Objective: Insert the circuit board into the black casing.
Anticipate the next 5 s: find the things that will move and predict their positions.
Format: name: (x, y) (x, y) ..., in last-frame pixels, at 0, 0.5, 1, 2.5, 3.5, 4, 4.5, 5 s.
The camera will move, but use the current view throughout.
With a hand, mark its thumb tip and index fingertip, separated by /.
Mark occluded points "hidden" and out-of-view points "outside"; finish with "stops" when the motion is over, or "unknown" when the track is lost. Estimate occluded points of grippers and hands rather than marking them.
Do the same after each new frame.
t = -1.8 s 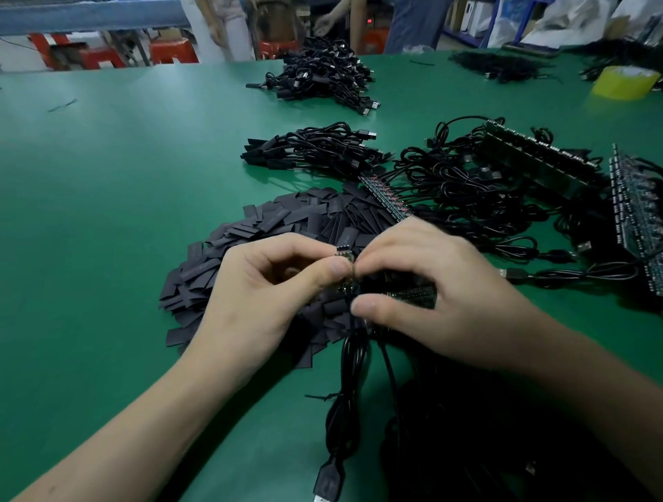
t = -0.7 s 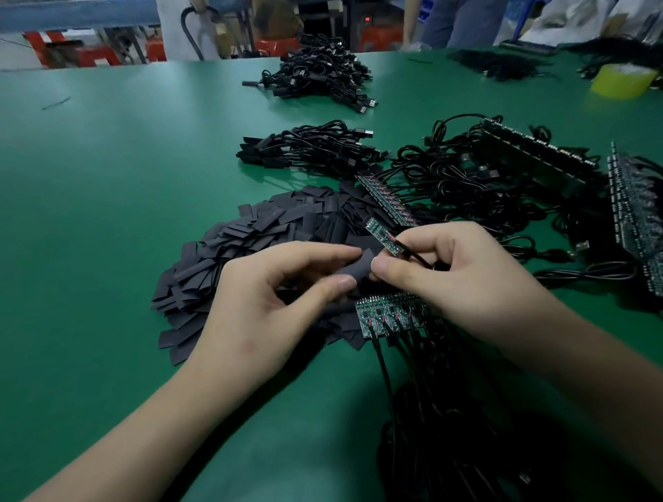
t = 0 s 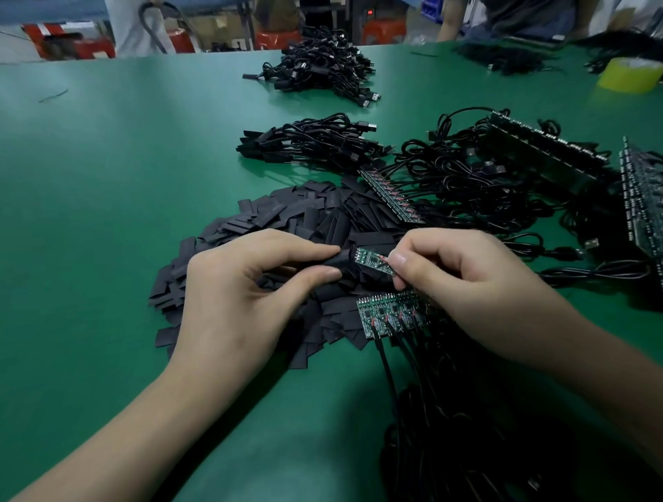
small circuit board with USB cable: (373, 261) (375, 278) (367, 285) (350, 272) (356, 245) (360, 248) (357, 256) (320, 228)
flat black sleeve casing: (331, 265) (337, 279) (338, 283) (336, 272) (350, 244) (356, 247) (354, 255) (311, 225)
left hand: (333, 268)/(335, 247) (338, 288)/(341, 264) (342, 289)/(345, 266) (349, 283)/(355, 259) (315, 242)/(316, 216) (319, 235)/(324, 206) (333, 257)/(334, 242) (285, 227)/(290, 215)
right hand: (387, 251)/(400, 292) (388, 263)/(402, 298) (382, 276)/(400, 305) (374, 271)/(373, 253) (395, 248)/(398, 252) (394, 255)/(398, 255) (389, 256)/(395, 257) (385, 266)/(387, 246)

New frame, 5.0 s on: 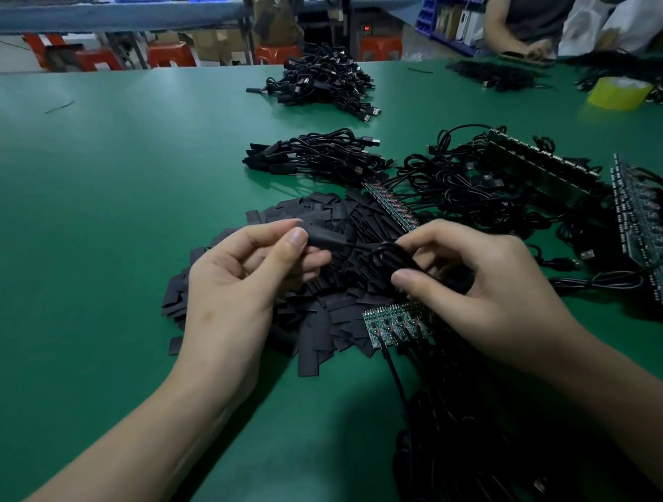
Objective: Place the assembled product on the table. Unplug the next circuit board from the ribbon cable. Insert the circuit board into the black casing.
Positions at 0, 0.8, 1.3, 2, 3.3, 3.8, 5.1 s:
green circuit board panel with black cables: (400, 324) (396, 314) (414, 295) (416, 303) (410, 330) stops
small circuit board with USB cable: (331, 240) (301, 142) hidden hidden hidden hidden hidden
small circuit board with USB cable: (372, 329) (370, 318) (379, 297) (377, 306) (362, 291) (523, 141) (378, 268)
flat black sleeve casing: (323, 238) (293, 141) hidden hidden hidden hidden hidden
left hand: (299, 239)/(302, 228) (396, 330)/(371, 304) (399, 320)/(389, 292) (396, 327)/(382, 329) (395, 323)/(367, 307) (335, 281)/(332, 248) (372, 302)/(368, 277)
right hand: (394, 277)/(395, 258) (305, 139)/(306, 125) (395, 309)/(393, 309) (392, 316)/(403, 318) (378, 319)/(372, 297) (510, 169)/(494, 189) (377, 284)/(371, 299)

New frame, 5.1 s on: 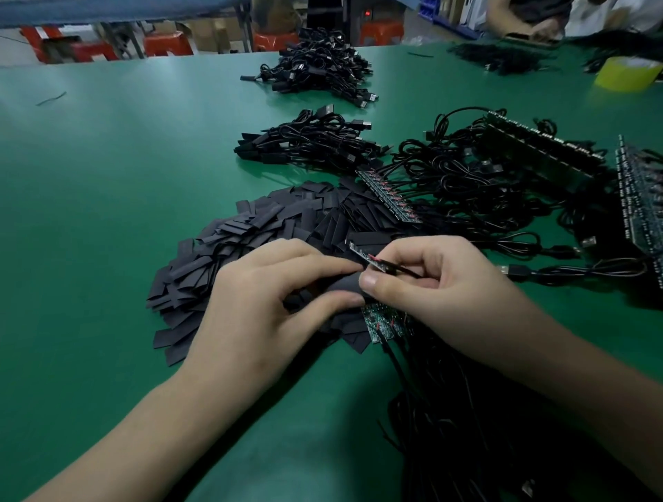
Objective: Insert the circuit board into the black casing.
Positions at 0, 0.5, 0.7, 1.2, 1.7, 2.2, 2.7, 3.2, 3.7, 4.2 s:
small circuit board with USB cable: (366, 257) (368, 269) (376, 260) (370, 288) (367, 297) (359, 276) (353, 276) (350, 276) (348, 269) (349, 264)
flat black sleeve casing: (345, 284) (328, 268) (333, 267) (338, 289) (348, 296) (336, 276) (341, 276) (343, 276) (342, 269) (343, 263)
left hand: (360, 292)/(356, 266) (345, 275)/(343, 254) (345, 275)/(342, 252) (348, 298)/(350, 269) (364, 304)/(365, 282) (350, 284)/(356, 264) (356, 283)/(363, 265) (351, 280)/(354, 257) (351, 277)/(352, 254) (351, 276)/(340, 243)
right hand: (364, 273)/(359, 289) (382, 264)/(402, 302) (389, 255)/(403, 294) (382, 280)/(407, 313) (372, 291)/(384, 316) (389, 269)/(388, 274) (381, 278)/(383, 268) (376, 281)/(380, 283) (383, 274)/(378, 260) (388, 270)/(385, 261)

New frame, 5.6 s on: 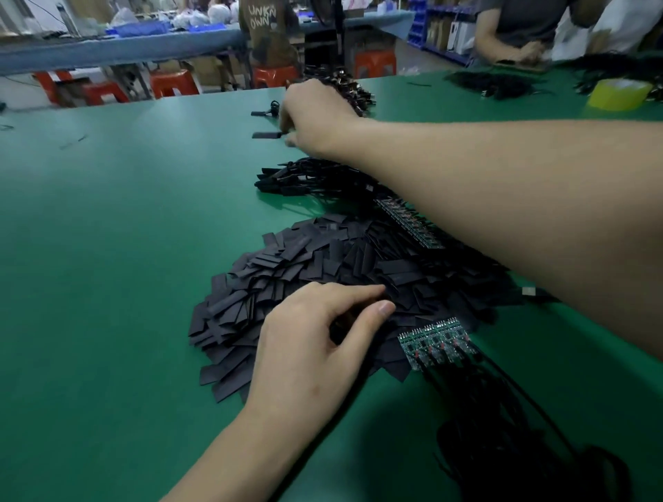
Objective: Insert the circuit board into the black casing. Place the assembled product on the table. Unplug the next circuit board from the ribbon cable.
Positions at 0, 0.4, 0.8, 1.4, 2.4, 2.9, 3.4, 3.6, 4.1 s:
green circuit board panel with black cables: (437, 344) (437, 344) (442, 346) (439, 326) (436, 339) (435, 346) (438, 344) (447, 356) (447, 356)
small circuit board with USB cable: (271, 135) (302, 151) stops
small circuit board with USB cable: (411, 351) (411, 351) (412, 352) (404, 334) (400, 344) (398, 348) (382, 318) (380, 309) (497, 169)
flat black sleeve casing: (267, 135) (302, 150) stops
left hand: (387, 301)/(385, 283) (381, 298)/(383, 284) (397, 314)/(397, 305) (409, 326)/(405, 333) (410, 341)/(408, 352) (409, 350)/(406, 359) (401, 331)/(392, 324) (383, 312)/(386, 303) (396, 326)/(377, 308)
right hand: (296, 133)/(293, 126) (321, 186)/(305, 185) (442, 353)/(445, 320) (419, 327)/(418, 311) (422, 346)/(418, 342) (420, 349)/(420, 344) (412, 341)/(404, 310) (386, 357)/(389, 348) (509, 201)/(510, 233)

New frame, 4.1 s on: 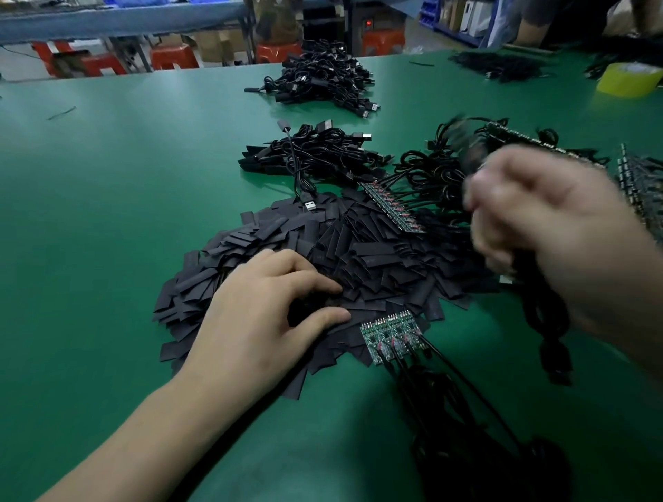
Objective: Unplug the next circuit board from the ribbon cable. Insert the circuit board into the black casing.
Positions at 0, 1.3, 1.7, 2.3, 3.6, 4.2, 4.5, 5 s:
small circuit board with USB cable: (465, 143) (374, 281) (371, 262) (375, 279) (373, 314) (366, 293) (365, 294) (366, 299)
flat black sleeve casing: hidden (360, 309) (354, 302) (336, 279) (347, 314) (337, 294) (340, 295) (341, 300)
left hand: (358, 308)/(345, 291) (357, 316)/(365, 307) (355, 319)/(359, 297) (342, 291)/(335, 268) (358, 325)/(363, 298) (355, 302)/(357, 279) (357, 299)/(359, 278) (360, 307)/(362, 281)
right hand: (477, 179)/(476, 214) (380, 297)/(382, 292) (378, 298)/(375, 283) (391, 281)/(424, 319) (378, 314)/(395, 336) (386, 288)/(391, 293) (383, 291)/(387, 291) (384, 297)/(392, 299)

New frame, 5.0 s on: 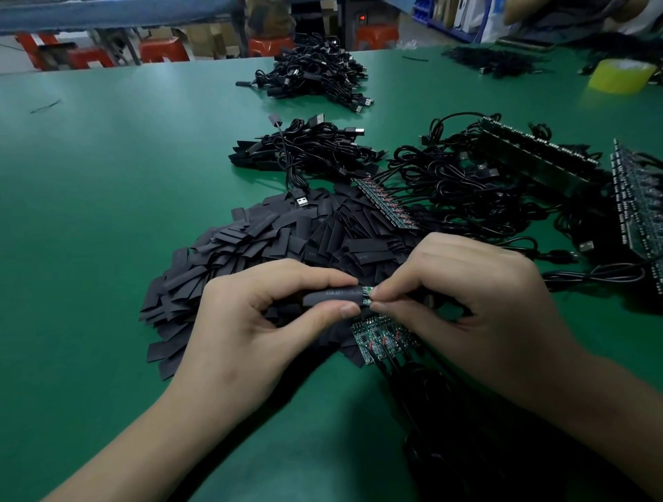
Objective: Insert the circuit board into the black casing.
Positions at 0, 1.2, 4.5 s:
small circuit board with USB cable: (358, 296) (359, 300) (349, 274)
flat black sleeve casing: (334, 297) (336, 302) (346, 272)
left hand: (353, 305)/(355, 278) (365, 318)/(357, 283) (334, 276)/(327, 262)
right hand: (378, 294)/(385, 296) (377, 295)/(383, 293) (378, 280)/(369, 274)

